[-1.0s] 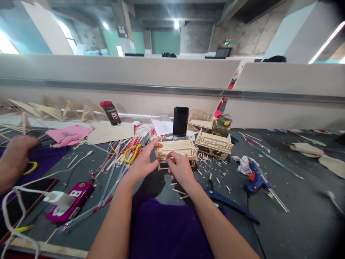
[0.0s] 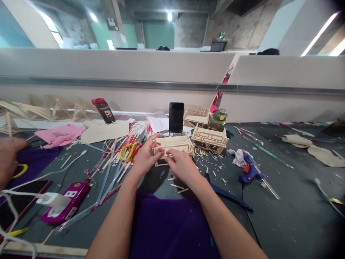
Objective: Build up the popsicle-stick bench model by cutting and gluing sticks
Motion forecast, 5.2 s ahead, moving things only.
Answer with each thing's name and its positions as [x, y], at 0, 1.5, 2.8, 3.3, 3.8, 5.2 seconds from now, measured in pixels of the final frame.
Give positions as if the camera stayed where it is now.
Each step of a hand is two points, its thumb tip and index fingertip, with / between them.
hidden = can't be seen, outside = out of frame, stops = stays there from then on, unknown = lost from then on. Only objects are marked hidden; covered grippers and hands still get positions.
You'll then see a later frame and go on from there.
dark blue long-handled cutters: [213, 188] [220, 173] [218, 166] stops
right hand: [168, 159]/[163, 157] [210, 185]/[209, 175] [180, 168]/[177, 163] [164, 170]/[164, 154] stops

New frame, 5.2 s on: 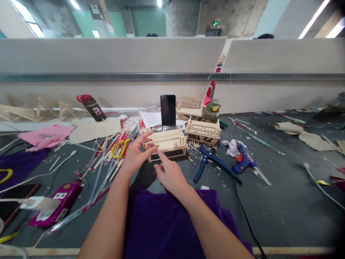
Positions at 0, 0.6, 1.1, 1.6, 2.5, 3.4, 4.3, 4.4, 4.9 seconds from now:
blue hot glue gun: [245, 160] [245, 160] [245, 160] [246, 159] [246, 154] [244, 150] [244, 153] [244, 153] [250, 151]
right hand: [156, 166]/[156, 150] [200, 178]/[194, 171] [238, 181]/[232, 178] [239, 164]/[241, 176] [252, 154]/[250, 159] [242, 156]/[244, 155] [242, 160]/[245, 157] [243, 160]/[244, 156] [249, 159]/[250, 156]

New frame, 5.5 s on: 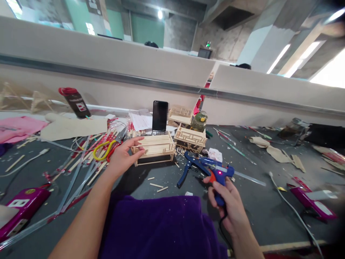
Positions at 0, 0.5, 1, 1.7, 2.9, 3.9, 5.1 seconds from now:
blue hot glue gun: [219, 173] [183, 165] [172, 169] [170, 169] [166, 162] [157, 149] [158, 154]
tiny wooden stick piece: [146, 151] [145, 152] [145, 152] [145, 152] [145, 152] [144, 153] [143, 160]
left hand: [145, 150]/[144, 138] [144, 150]/[144, 139] [144, 151]/[144, 139] [144, 150]/[144, 139] [145, 150]/[144, 138] [143, 151]/[139, 133] [142, 160]/[146, 157]
right hand: [213, 181]/[209, 180] [177, 178]/[176, 176] [163, 177]/[165, 177] [161, 177]/[162, 177] [156, 169]/[157, 170] [148, 157]/[152, 153] [147, 161]/[150, 159]

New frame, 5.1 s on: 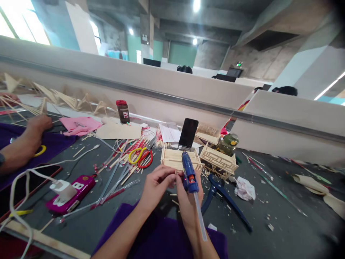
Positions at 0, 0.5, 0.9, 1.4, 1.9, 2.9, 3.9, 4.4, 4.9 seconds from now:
blue hot glue gun: [189, 171] [197, 187] [195, 183] [193, 181] [191, 180] [191, 179] [191, 179] [191, 179] [189, 183]
tiny wooden stick piece: [176, 174] [169, 172] [166, 171] [167, 173] [166, 173] [165, 172] [165, 172] [165, 172] [163, 169]
left hand: [175, 175]/[178, 172] [169, 173]/[168, 172] [166, 172]/[165, 170] [167, 172]/[165, 172] [166, 172]/[164, 172] [164, 172]/[161, 171] [164, 172]/[161, 171] [164, 172]/[161, 170] [162, 168]/[160, 169]
right hand: [178, 176]/[181, 174] [188, 188]/[182, 196] [190, 182]/[182, 190] [189, 179]/[181, 193] [187, 179]/[181, 194] [188, 178]/[183, 193] [188, 179]/[183, 191] [187, 179]/[183, 191] [185, 183]/[181, 199]

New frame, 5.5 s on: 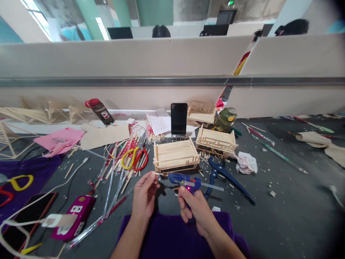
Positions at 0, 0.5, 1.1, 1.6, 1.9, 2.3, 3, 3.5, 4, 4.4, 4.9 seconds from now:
blue hot glue gun: [185, 182] [185, 182] [185, 182] [186, 182] [194, 180] [196, 180] [234, 183] [225, 179] stops
tiny wooden stick piece: [157, 173] [157, 173] [158, 174] [157, 173] [163, 172] [170, 166] [167, 166] [167, 167] [167, 172] [166, 172] [164, 170]
left hand: [156, 174]/[154, 173] [157, 175]/[154, 173] [157, 175]/[155, 173] [155, 174]/[153, 172] [161, 174]/[161, 172] [167, 167]/[169, 166] [165, 168]/[167, 166] [165, 169]/[167, 167] [164, 172]/[166, 171] [163, 173]/[167, 172] [157, 170]/[154, 156]
right hand: [180, 186]/[180, 201] [180, 186]/[180, 201] [180, 187]/[181, 202] [181, 186]/[182, 200] [189, 183]/[187, 196] [193, 181]/[190, 193] [239, 186]/[230, 181] [232, 193]/[230, 183] [170, 173]/[167, 174] [169, 173]/[165, 175] [171, 168]/[170, 169]

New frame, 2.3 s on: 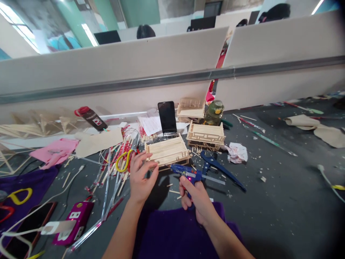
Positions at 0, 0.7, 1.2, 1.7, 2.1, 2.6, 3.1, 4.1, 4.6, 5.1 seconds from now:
blue hot glue gun: [187, 175] [223, 174] [215, 170] stops
tiny wooden stick piece: [158, 164] [156, 165] [156, 166] [155, 171] [155, 171] [153, 169] stops
left hand: [156, 165]/[157, 165] [155, 167]/[156, 165] [154, 167]/[156, 166] [153, 171]/[155, 170] [152, 172]/[155, 170] [147, 170]/[141, 157] [147, 169]/[148, 144] [150, 168]/[149, 147] [149, 168]/[151, 148] [150, 169]/[152, 148]
right hand: [181, 176]/[180, 188] [225, 176]/[217, 172] [219, 183]/[219, 174] [158, 171]/[156, 172] [158, 171]/[155, 173] [161, 166]/[160, 167] stops

